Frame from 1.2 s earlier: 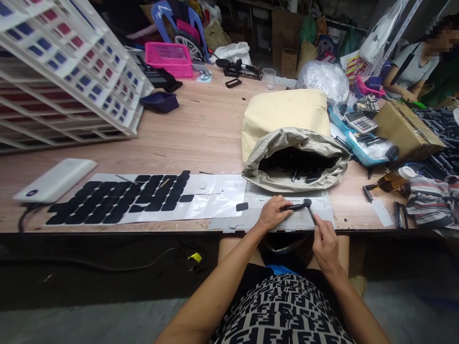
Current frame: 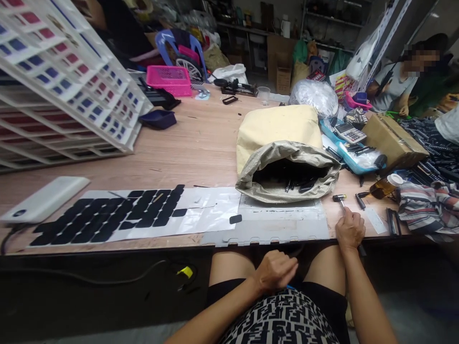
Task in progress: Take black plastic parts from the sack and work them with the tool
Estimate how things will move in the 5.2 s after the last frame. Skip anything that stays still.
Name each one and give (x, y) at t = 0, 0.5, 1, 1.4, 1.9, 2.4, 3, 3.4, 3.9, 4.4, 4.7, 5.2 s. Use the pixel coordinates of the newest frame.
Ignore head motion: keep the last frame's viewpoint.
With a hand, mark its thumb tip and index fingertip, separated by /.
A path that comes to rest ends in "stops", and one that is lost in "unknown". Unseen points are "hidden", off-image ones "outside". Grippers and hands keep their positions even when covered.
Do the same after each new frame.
small hammer: (344, 208) (344, 208) (344, 208) (349, 211) (295, 229) (304, 225) (344, 204) (344, 206) (343, 205) (344, 206) (343, 206) (302, 228)
black plastic part: hidden hidden (295, 210) (289, 217) (286, 216) (288, 216) (289, 215) (278, 262) hidden hidden hidden hidden
black plastic part: hidden hidden hidden hidden hidden hidden hidden hidden hidden (282, 181) (282, 219) (283, 218)
left hand: (293, 264)/(294, 264) (304, 191)/(304, 188) (291, 211)/(293, 209) (286, 220)/(288, 214) (286, 219)/(288, 214) (286, 219)/(288, 213) (286, 221)/(288, 215) (277, 255)/(276, 255) (292, 205)/(294, 208) (285, 186)/(282, 184) (286, 221)/(284, 217) (287, 222)/(286, 215)
right hand: (346, 217)/(346, 208) (346, 217)/(346, 208) (345, 217)/(346, 208) (348, 220)/(350, 208) (303, 238)/(296, 225) (311, 235)/(305, 223) (346, 212)/(346, 205) (346, 212)/(347, 205) (345, 213)/(346, 206) (345, 214)/(346, 206) (346, 212)/(346, 206) (309, 238)/(303, 226)

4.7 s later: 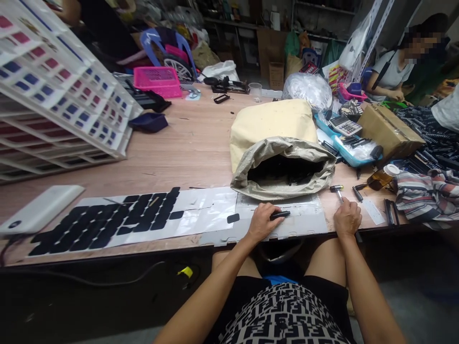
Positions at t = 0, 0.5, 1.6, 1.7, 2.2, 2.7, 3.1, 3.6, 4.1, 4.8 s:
small hammer: (340, 199) (299, 223) (343, 199) (340, 197) (340, 197) (340, 197) (339, 197) (339, 196) (339, 197) (294, 220)
black plastic part: (279, 215) (281, 214) (280, 214) (280, 212) (282, 249) hidden hidden hidden hidden hidden
left hand: (283, 217)/(282, 213) (285, 218)/(283, 211) (284, 215)/(282, 212) (284, 212)/(281, 210) (279, 252)/(279, 251) (294, 261)/(293, 261) (300, 268)/(306, 257) (275, 173)/(275, 171) (286, 214)/(287, 210) (287, 214)/(285, 210)
right hand: (343, 205)/(343, 198) (306, 232)/(300, 221) (345, 205)/(344, 199) (344, 203)/(342, 197) (341, 204)/(342, 197) (341, 205)/(342, 197) (340, 205)/(341, 197) (341, 205)/(341, 197) (340, 205)/(341, 198) (302, 228)/(296, 218)

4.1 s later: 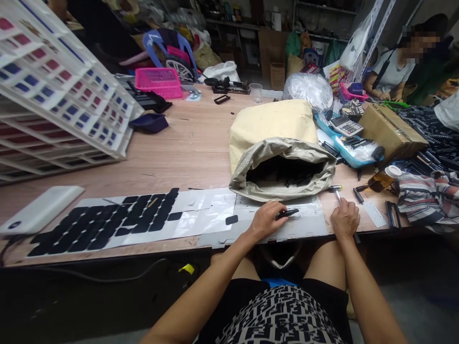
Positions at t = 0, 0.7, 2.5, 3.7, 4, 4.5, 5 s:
small hammer: (339, 199) (293, 222) (346, 202) (345, 201) (345, 200) (294, 225) (296, 222)
right hand: (341, 207)/(342, 200) (301, 231)/(295, 220) (347, 208)/(348, 200) (346, 208)/(347, 200) (347, 207)/(348, 199) (299, 234)/(293, 222) (303, 230)/(297, 219)

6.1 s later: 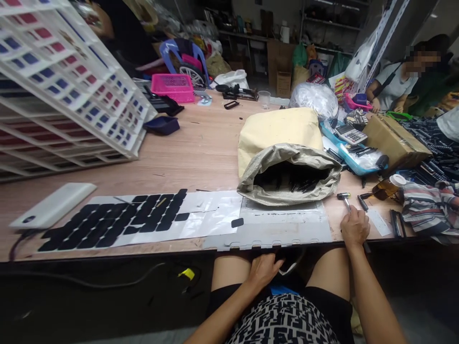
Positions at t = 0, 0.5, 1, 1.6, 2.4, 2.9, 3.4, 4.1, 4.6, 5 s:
small hammer: (348, 206) (347, 207) (348, 205) (298, 229) (338, 214) (343, 205) (343, 206) (342, 206) (347, 211) (301, 226)
black plastic part: hidden hidden (286, 220) (285, 218) (286, 219) (290, 264) hidden hidden hidden hidden
black plastic part: hidden hidden hidden hidden hidden hidden hidden (293, 184) (286, 217) (284, 216)
left hand: (280, 262)/(278, 261) (282, 183)/(276, 186) (289, 222)/(286, 218) (288, 222)/(286, 219) (288, 221)/(285, 219) (289, 263)/(290, 258) (296, 265)/(297, 259) (293, 191)/(291, 190) (286, 219)/(286, 215) (285, 219)/(286, 215)
right hand: (350, 214)/(351, 207) (350, 214)/(350, 207) (352, 214)/(351, 207) (304, 239)/(296, 227) (341, 222)/(338, 212) (346, 214)/(346, 207) (345, 215)/(346, 207) (345, 216)/(345, 207) (347, 219)/(347, 210) (307, 236)/(301, 225)

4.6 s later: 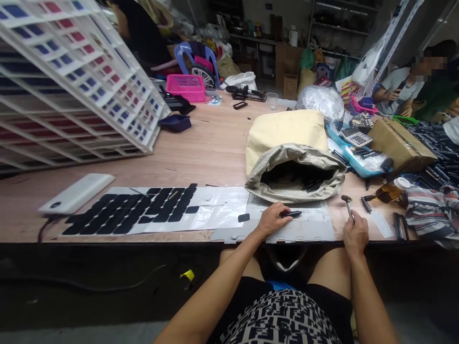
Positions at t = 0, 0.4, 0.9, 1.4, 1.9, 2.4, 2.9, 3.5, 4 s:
small hammer: (350, 211) (303, 223) (303, 222) (350, 211) (348, 203) (348, 203) (349, 204) (349, 210) (298, 228)
black plastic part: (290, 214) (288, 213) (288, 213) (289, 214) (292, 261) hidden hidden hidden hidden
left hand: (290, 217)/(290, 212) (289, 217)/(290, 213) (289, 216)/(290, 213) (289, 216)/(289, 213) (289, 265)/(292, 261) (303, 224)/(305, 224) (292, 183)/(289, 183) (289, 220)/(291, 214) (289, 218)/(291, 215)
right hand: (350, 219)/(350, 211) (311, 233)/(305, 222) (311, 231)/(305, 220) (353, 218)/(351, 210) (348, 210)/(349, 203) (347, 210)/(349, 204) (346, 212)/(348, 205) (348, 220)/(347, 210) (308, 238)/(300, 226)

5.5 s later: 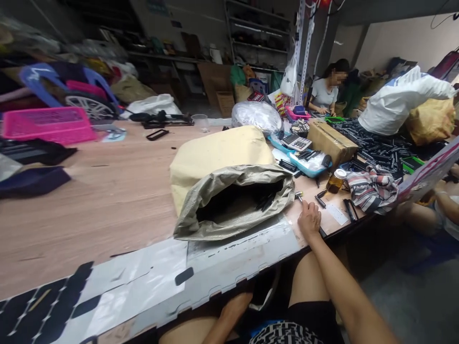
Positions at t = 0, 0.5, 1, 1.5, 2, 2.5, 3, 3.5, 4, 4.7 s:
amber bottle: (335, 183) (337, 182) (334, 182) (258, 261) (236, 259) (238, 254) (235, 258) (236, 256) (235, 258) (240, 251)
white bottle cap: (341, 174) (341, 173) (336, 173) (255, 251) (227, 253) (213, 255) (203, 262) (203, 263) (187, 270) (279, 215)
right hand: (305, 211)/(303, 203) (329, 183)/(347, 180) (321, 187)/(338, 181) (261, 262)/(268, 236) (238, 261)/(244, 231) (228, 257)/(240, 242) (236, 262)/(234, 253) (232, 264)/(222, 241) (239, 252)/(225, 254) (283, 217)/(288, 203)

